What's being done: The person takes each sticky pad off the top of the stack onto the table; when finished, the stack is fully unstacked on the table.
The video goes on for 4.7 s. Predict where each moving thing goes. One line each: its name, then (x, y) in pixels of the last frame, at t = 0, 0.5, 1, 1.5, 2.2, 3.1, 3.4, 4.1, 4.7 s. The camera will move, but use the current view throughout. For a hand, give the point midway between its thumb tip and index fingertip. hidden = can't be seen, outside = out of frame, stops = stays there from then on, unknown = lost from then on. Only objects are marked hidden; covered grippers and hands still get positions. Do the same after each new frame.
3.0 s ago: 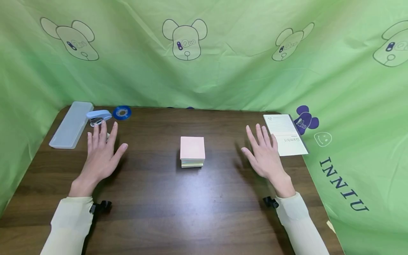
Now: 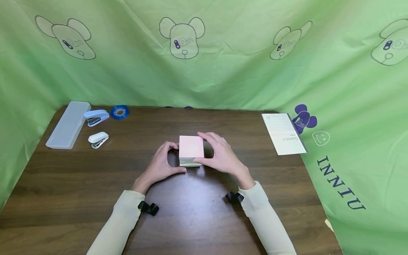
pink sticky note pad: (191, 147) (195, 146) (197, 146) (199, 145) (205, 142) (215, 132) (217, 130) (216, 125) (214, 123)
right hand: (199, 147) (202, 148) (204, 148) (206, 147) (211, 143) (222, 134) (224, 131) (222, 125) (222, 122)

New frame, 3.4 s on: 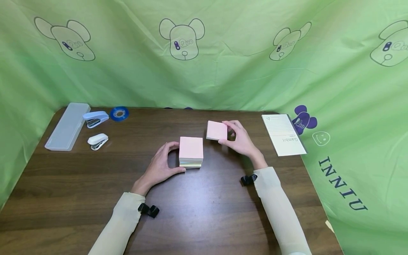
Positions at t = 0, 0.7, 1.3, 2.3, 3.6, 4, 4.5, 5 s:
pink sticky note pad: (217, 131) (216, 126) (214, 124) (213, 120) stops
right hand: (224, 132) (222, 126) (222, 123) (221, 120) (222, 122) (218, 128) (214, 134) (206, 144)

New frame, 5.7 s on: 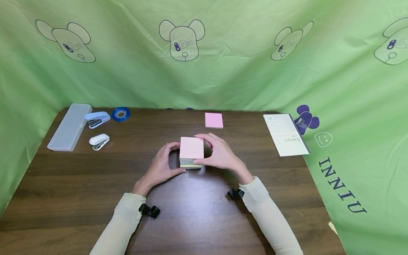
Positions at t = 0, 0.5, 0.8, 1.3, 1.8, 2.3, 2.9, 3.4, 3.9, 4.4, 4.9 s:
pink sticky note pad: (192, 148) (192, 148) (193, 147) (199, 145) (210, 142) (222, 138) (230, 133) (232, 132) (233, 132) (233, 133) (233, 128)
right hand: (197, 151) (197, 151) (198, 150) (204, 147) (214, 144) (227, 139) (236, 135) (238, 134) (238, 133) stops

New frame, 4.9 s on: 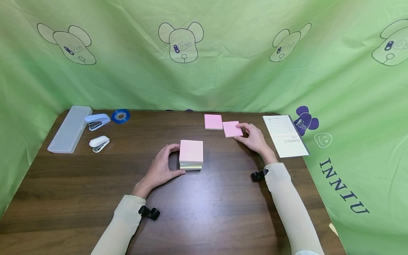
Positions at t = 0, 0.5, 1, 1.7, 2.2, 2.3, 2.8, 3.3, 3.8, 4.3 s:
right hand: (240, 132) (238, 128) (238, 126) (236, 126) (231, 131) (230, 132) (224, 137) (211, 144) (199, 151) (194, 153)

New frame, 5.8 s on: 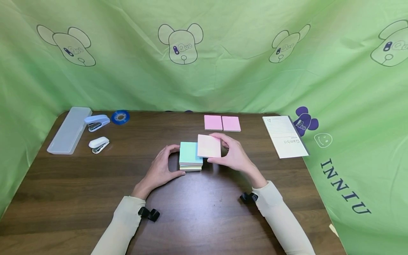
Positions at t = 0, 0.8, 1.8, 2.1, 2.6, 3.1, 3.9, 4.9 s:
pink sticky note pad: (209, 146) (228, 144) (248, 140) (248, 141) (249, 141) (251, 136) (251, 127) (249, 125)
right hand: (212, 148) (232, 146) (252, 141) (253, 142) (255, 141) (258, 141) (256, 131) (256, 128)

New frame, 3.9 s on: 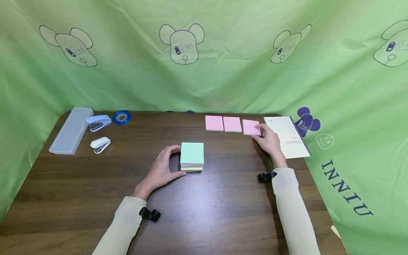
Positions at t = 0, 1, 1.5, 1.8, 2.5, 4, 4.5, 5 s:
right hand: (257, 132) (257, 128) (257, 128) (253, 130) (242, 134) (199, 154) stops

